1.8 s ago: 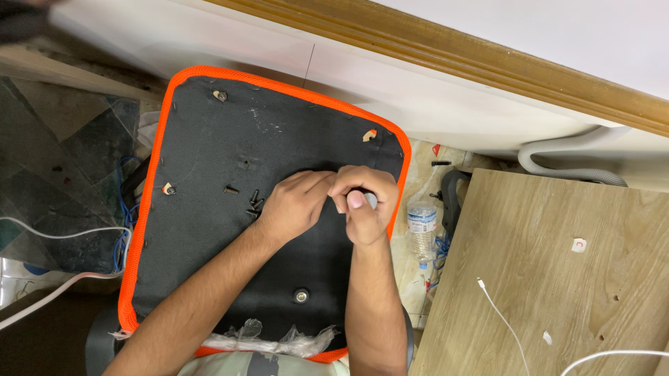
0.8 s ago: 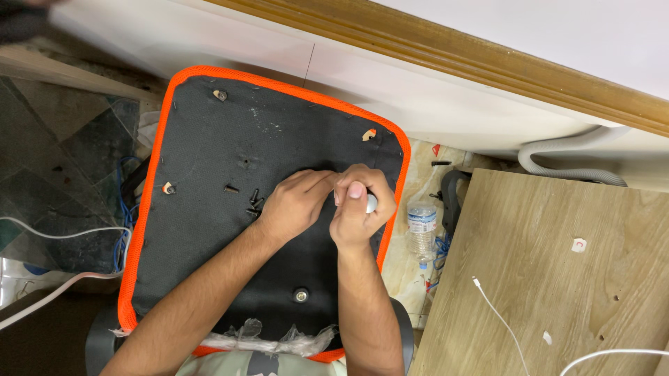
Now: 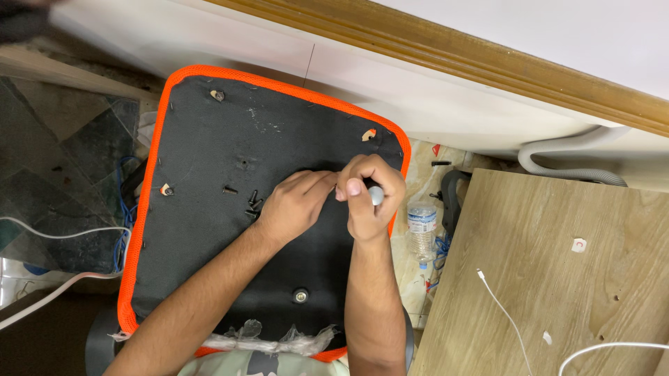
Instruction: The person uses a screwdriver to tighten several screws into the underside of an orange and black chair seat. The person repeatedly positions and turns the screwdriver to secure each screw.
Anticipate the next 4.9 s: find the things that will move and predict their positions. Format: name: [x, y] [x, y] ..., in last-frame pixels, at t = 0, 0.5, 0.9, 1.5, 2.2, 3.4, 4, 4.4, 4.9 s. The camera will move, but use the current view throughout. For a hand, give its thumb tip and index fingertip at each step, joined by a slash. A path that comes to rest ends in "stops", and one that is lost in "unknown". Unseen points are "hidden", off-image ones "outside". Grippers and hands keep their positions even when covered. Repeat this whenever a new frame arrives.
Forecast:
red and black screwdriver: [371, 193] [374, 198] [381, 204] [368, 201] [381, 195] [360, 198] [369, 191] [359, 202] [361, 196]
right hand: [352, 179]/[352, 187] [370, 184]/[363, 187] [374, 184]/[363, 193] [354, 186]/[343, 188] [381, 183]/[362, 180] [343, 189]/[335, 194] [375, 195]/[359, 173] [376, 200]/[338, 193] [395, 189]/[344, 194]

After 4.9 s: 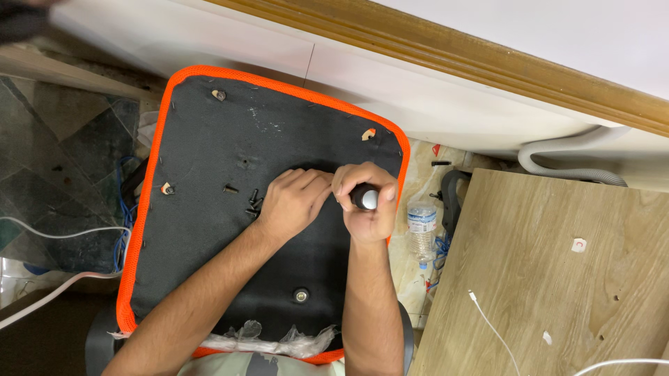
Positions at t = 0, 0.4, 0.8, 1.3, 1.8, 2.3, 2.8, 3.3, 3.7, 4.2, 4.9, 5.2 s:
red and black screwdriver: [362, 195] [363, 192] [351, 204] [344, 202] [340, 194] [336, 203] [344, 216] [371, 205] [363, 207] [359, 225] [354, 240] [370, 230]
left hand: [329, 186]/[331, 180] [330, 187]/[332, 184] [329, 190]/[329, 186] [328, 190]/[328, 184] [329, 191]/[330, 183] [328, 191]/[332, 183] [329, 189]/[332, 181] [331, 193]/[334, 179] [331, 196]/[336, 177] [333, 191]/[337, 183] [326, 195]/[336, 182] [325, 201]/[334, 186]
right hand: [395, 189]/[344, 194] [376, 211]/[352, 177] [359, 198]/[336, 200] [366, 218]/[329, 187] [327, 210]/[327, 175] [320, 201]/[339, 180] [325, 189]/[346, 176] [339, 183]/[345, 160] [336, 186]/[345, 159] [336, 187]/[348, 159] [350, 190]/[347, 169] [356, 187]/[355, 170]

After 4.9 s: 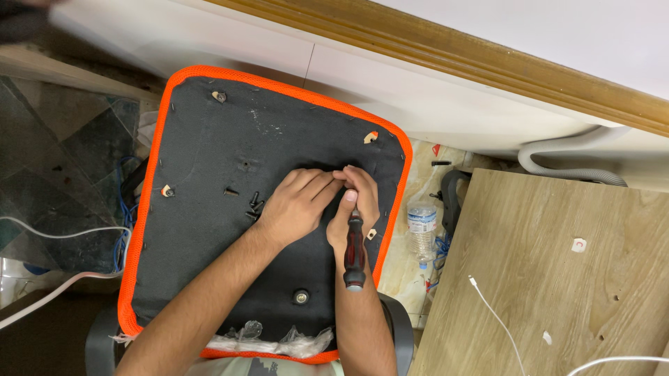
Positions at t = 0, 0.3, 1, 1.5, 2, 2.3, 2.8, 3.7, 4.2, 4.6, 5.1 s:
red and black screwdriver: [354, 240] [371, 230] [364, 237] [381, 190] [366, 207] [363, 186] [355, 182] [375, 188] [375, 190] [364, 216] [360, 208]
left hand: [326, 195]/[336, 182] [325, 201]/[334, 186] [325, 228]/[333, 197] [325, 226]/[335, 198] [326, 226]/[334, 195] [328, 226]/[334, 197] [325, 227]/[331, 200] [336, 188]/[342, 169] [334, 190]/[336, 175] [330, 192]/[334, 175] [330, 187]/[328, 178]
right hand: [350, 190]/[347, 169] [357, 187]/[355, 170] [348, 203]/[353, 185] [355, 189]/[358, 173] [354, 221]/[355, 199] [351, 200]/[352, 190] [347, 198]/[345, 187] [373, 199]/[356, 178] [369, 201]/[360, 176] [349, 220]/[351, 192] [342, 211]/[347, 186]

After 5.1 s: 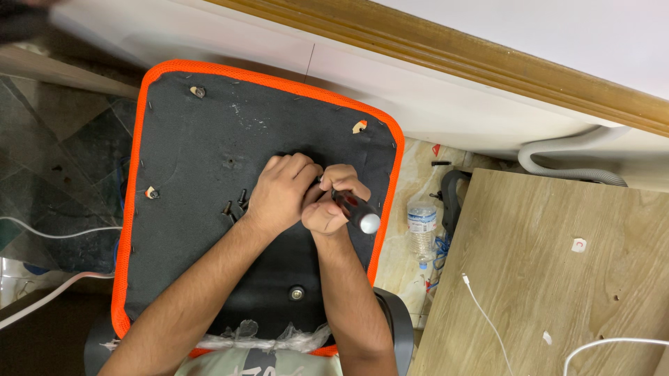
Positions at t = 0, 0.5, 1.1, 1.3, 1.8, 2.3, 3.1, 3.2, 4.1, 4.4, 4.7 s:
red and black screwdriver: [349, 206] [347, 220] [354, 237] [357, 236] [351, 216] [364, 189] [349, 199] [342, 197] [347, 201] [357, 199] [351, 196]
left hand: [321, 185]/[319, 176] [319, 190]/[323, 176] [299, 199]/[294, 173] [289, 195]/[281, 175] [291, 193]/[286, 185] [327, 180]/[328, 177] [325, 179]/[325, 174] stops
right hand: [330, 208]/[336, 183] [330, 217]/[338, 191] [336, 222]/[347, 197] [339, 223]/[347, 197] [328, 185]/[336, 164] [333, 172]/[339, 147] [326, 172]/[331, 147] [323, 172]/[326, 149] [326, 176]/[321, 158] [329, 175]/[326, 157] [326, 175]/[328, 155]

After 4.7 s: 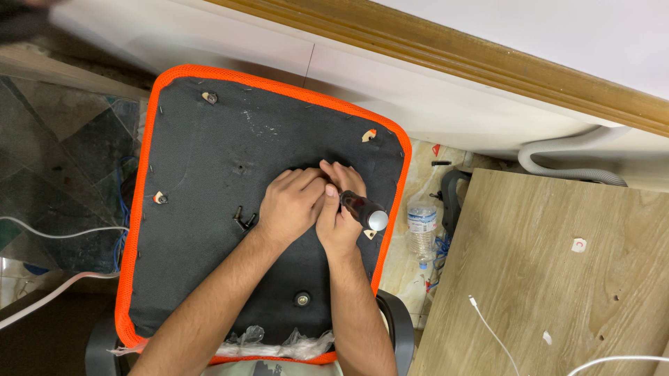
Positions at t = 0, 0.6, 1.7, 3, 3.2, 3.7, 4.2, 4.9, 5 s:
red and black screwdriver: [355, 206] [349, 205] [364, 217] [357, 184] [348, 188] [360, 198] [346, 206] [349, 188] [341, 189]
right hand: [331, 184]/[332, 164] [329, 185]/[326, 168] [334, 185]/[341, 160] [328, 181]/[337, 181] [328, 182]/[335, 180] [334, 187]/[341, 177] [332, 189]/[332, 184] stops

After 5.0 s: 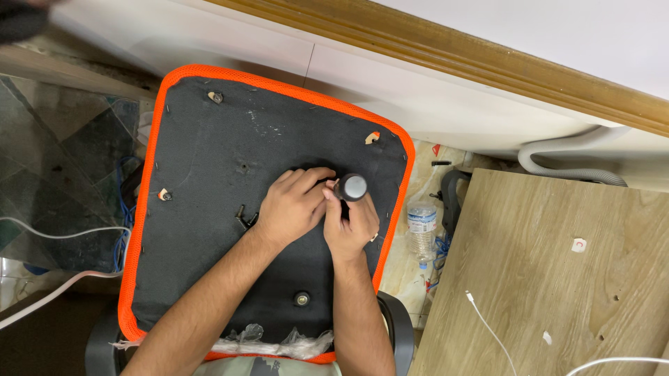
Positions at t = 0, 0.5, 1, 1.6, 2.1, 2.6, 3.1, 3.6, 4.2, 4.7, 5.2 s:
red and black screwdriver: [344, 188] [375, 202] [377, 181] [374, 174] [370, 170] [373, 176] [342, 193] [324, 175] stops
black screw: hidden hidden [319, 182] [304, 182] [304, 182] [304, 182] hidden hidden hidden hidden hidden
black screw: hidden hidden hidden hidden hidden [274, 193] [254, 167] [250, 167] [253, 168] stops
left hand: [331, 195]/[331, 184] [332, 195]/[333, 182] [310, 198]/[322, 186] [283, 212]/[277, 191] [269, 226]/[272, 209] [278, 197]/[278, 186] [250, 171]/[251, 163] [236, 167]/[232, 155] [248, 170]/[239, 163] [252, 168]/[247, 162] [255, 175]/[247, 165]
right hand: [332, 187]/[335, 183] [355, 197]/[362, 188] [344, 190]/[352, 184] [335, 189]/[346, 178] [334, 190]/[345, 178] [330, 196]/[341, 186] [299, 183]/[312, 170] [286, 169]/[294, 155] [289, 170]/[298, 154] stops

